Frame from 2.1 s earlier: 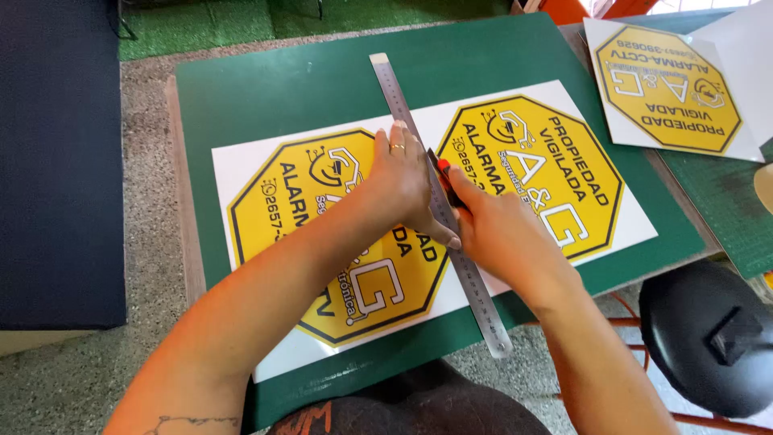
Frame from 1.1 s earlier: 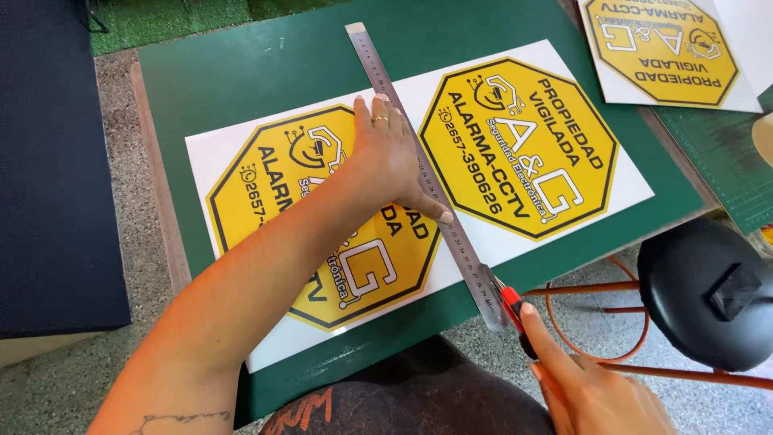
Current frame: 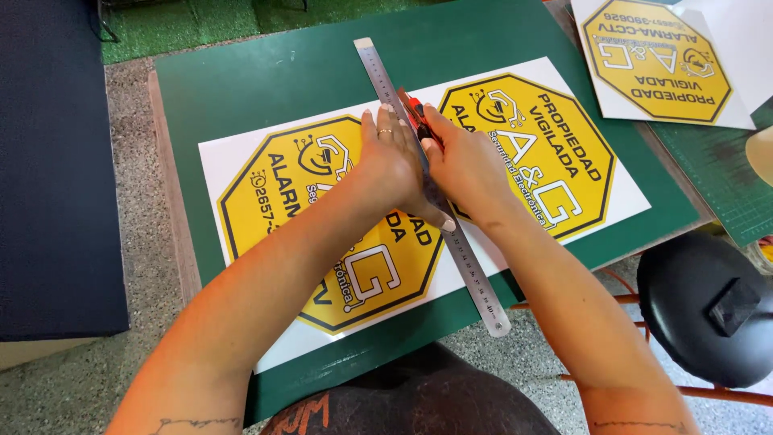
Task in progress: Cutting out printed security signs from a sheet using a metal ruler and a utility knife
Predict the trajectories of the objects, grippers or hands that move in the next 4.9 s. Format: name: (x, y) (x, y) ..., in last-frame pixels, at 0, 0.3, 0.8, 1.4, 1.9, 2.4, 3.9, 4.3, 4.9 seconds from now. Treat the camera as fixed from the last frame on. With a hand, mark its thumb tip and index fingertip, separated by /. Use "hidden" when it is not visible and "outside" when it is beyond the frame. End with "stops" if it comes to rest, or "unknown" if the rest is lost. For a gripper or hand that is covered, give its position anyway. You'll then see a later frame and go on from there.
red and black utility knife: (418, 118) (418, 115) (414, 116) (420, 117) (417, 113) (453, 193) (418, 118) (416, 111) (468, 209)
right hand: (429, 140)/(427, 108) (426, 135)/(419, 104) (421, 146)/(418, 111) (430, 143)/(428, 112) (429, 138)/(417, 112) (475, 224)/(455, 195) (431, 140)/(427, 110) (426, 126)/(416, 120) (484, 244)/(466, 202)

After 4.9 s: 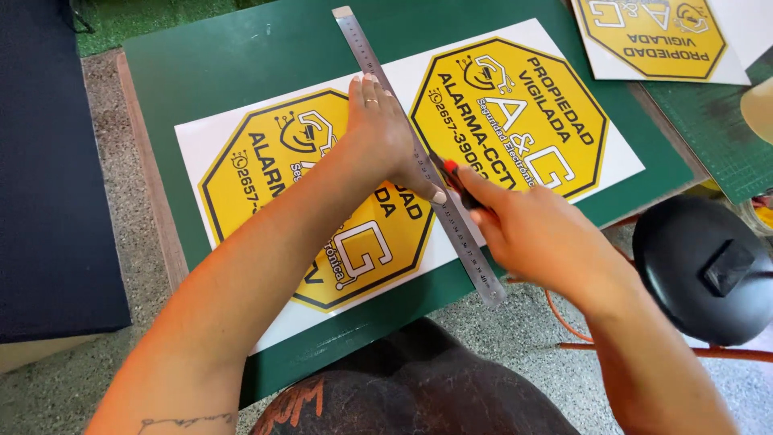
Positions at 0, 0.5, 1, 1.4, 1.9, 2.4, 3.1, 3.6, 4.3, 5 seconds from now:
red and black utility knife: (457, 179) (521, 299) (493, 142) (404, 91) (405, 98) (482, 237) (507, 158) (407, 91) (419, 124) (523, 301)
left hand: (445, 203)/(398, 93) (446, 203)/(399, 106) (448, 206)/(396, 95) (446, 202)/(397, 102) (435, 189)/(390, 100) (449, 205)/(404, 100) stops
right hand: (475, 214)/(455, 172) (543, 358)/(529, 292) (502, 179)/(507, 128) (416, 113)/(413, 79) (422, 123)/(409, 98) (503, 288)/(488, 223) (514, 197)/(518, 146) (419, 115)/(414, 81) (436, 146)/(417, 131) (542, 362)/(530, 292)

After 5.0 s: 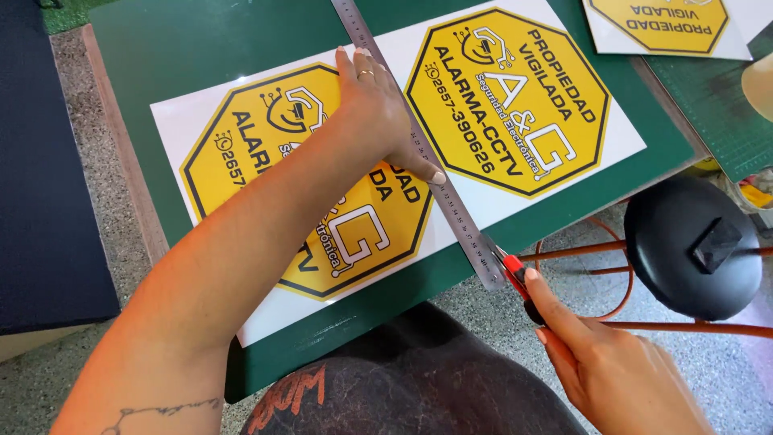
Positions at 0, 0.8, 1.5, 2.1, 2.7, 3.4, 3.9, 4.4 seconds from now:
red and black utility knife: (522, 282) (453, 91) (393, 61) (493, 235) (530, 156) (400, 60) (390, 62) (433, 136)
right hand: (542, 342)/(530, 273) (450, 131)/(470, 64) (408, 84)/(398, 55) (517, 286)/(502, 221) (539, 200)/(543, 138) (412, 85)/(407, 59) (407, 86)/(398, 66) (457, 158)/(436, 131)

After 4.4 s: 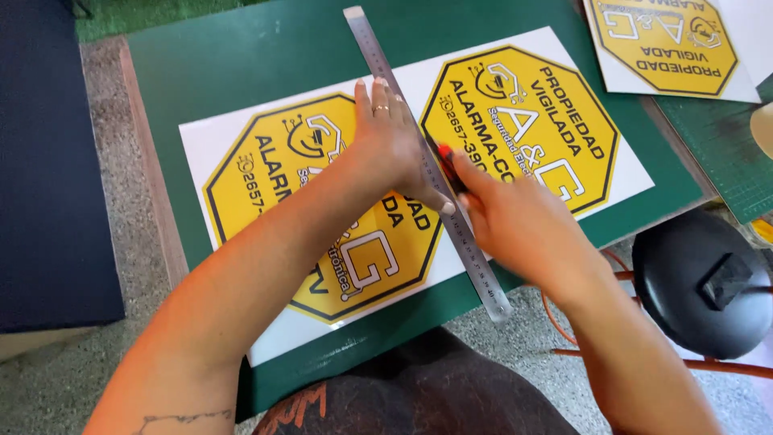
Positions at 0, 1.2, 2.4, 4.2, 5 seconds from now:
metal ruler: (428, 163) (438, 174) (717, 62) stops
red and black utility knife: (449, 167) (549, 286) (766, 125) (759, 131) (759, 131)
yellow security sign on white sheet: (322, 207) (322, 207) (322, 211) outside (373, 143)
yellow security sign on white sheet: (519, 134) (519, 134) (519, 134) outside (606, 154)
left hand: (455, 212)/(408, 108) (463, 214)/(413, 101) (410, 122)/(377, 84) outside (514, 171)/(492, 111)
right hand: (472, 190)/(452, 162) (510, 317)/(523, 305) (739, 142)/(758, 142) (767, 65)/(769, 65) (727, 77)/(728, 61)

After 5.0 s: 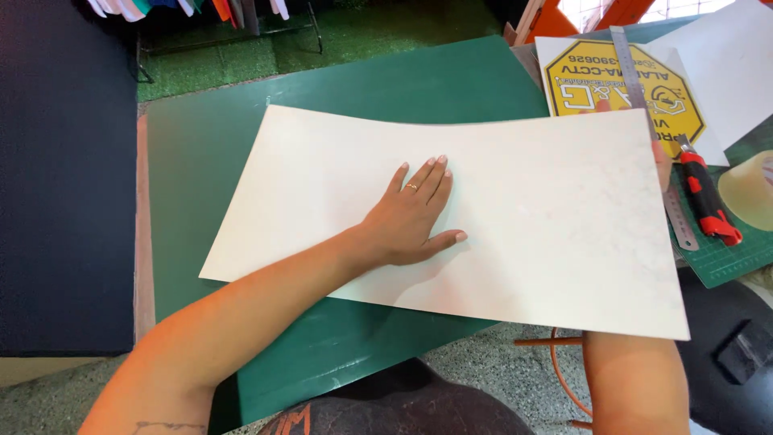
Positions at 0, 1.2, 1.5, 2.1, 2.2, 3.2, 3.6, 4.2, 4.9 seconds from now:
metal ruler: (647, 127) (647, 127) (647, 127) (647, 127) (647, 127) (647, 127) (647, 127) (706, 168) (719, 166)
yellow security sign on white sheet: (338, 205) (329, 207) (297, 204) (290, 211) (285, 202) (373, 252) (314, 176) (338, 299) (375, 326)
yellow security sign on white sheet: (562, 224) (590, 188) (425, 197) (433, 209) (434, 212) (620, 100) (607, 89) stops
left hand: (464, 237)/(448, 180) (466, 247)/(445, 176) (434, 175)/(460, 179) (443, 242)/(466, 219) (451, 263)/(467, 229) (451, 376)/(452, 326) (236, 281)/(200, 231) outside/(257, 419) outside/(388, 387)
right hand: (691, 151)/(691, 136) outside outside (519, 172)/(548, 152) (537, 210)/(515, 201) (644, 140)/(632, 129) (672, 164)/(686, 147) (652, 166)/(666, 162) (650, 159)/(652, 159)

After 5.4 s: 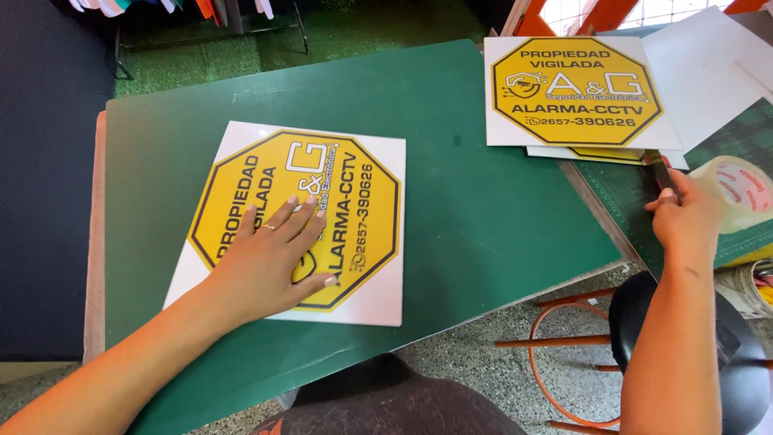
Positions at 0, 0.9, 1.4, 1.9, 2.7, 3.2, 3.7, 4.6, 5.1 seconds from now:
metal ruler: (659, 172) (683, 174) outside (611, 174) (326, 138) (351, 145) (359, 145) stops
yellow security sign on white sheet: (296, 220) (307, 176) (305, 165) (306, 168) (311, 161) stops
left hand: (335, 281)/(324, 218) (333, 222)/(330, 174) (329, 214)/(328, 167) (284, 222)/(316, 162) (302, 214)/(328, 155) (393, 160)/(402, 121) stops
right hand: (667, 191)/(664, 170) (752, 216)/outside outside (706, 375)/(723, 392) (354, 274)/(401, 235) (328, 296)/(362, 231) (350, 283)/(361, 240) (354, 281)/(362, 250) (354, 282)/(362, 250)

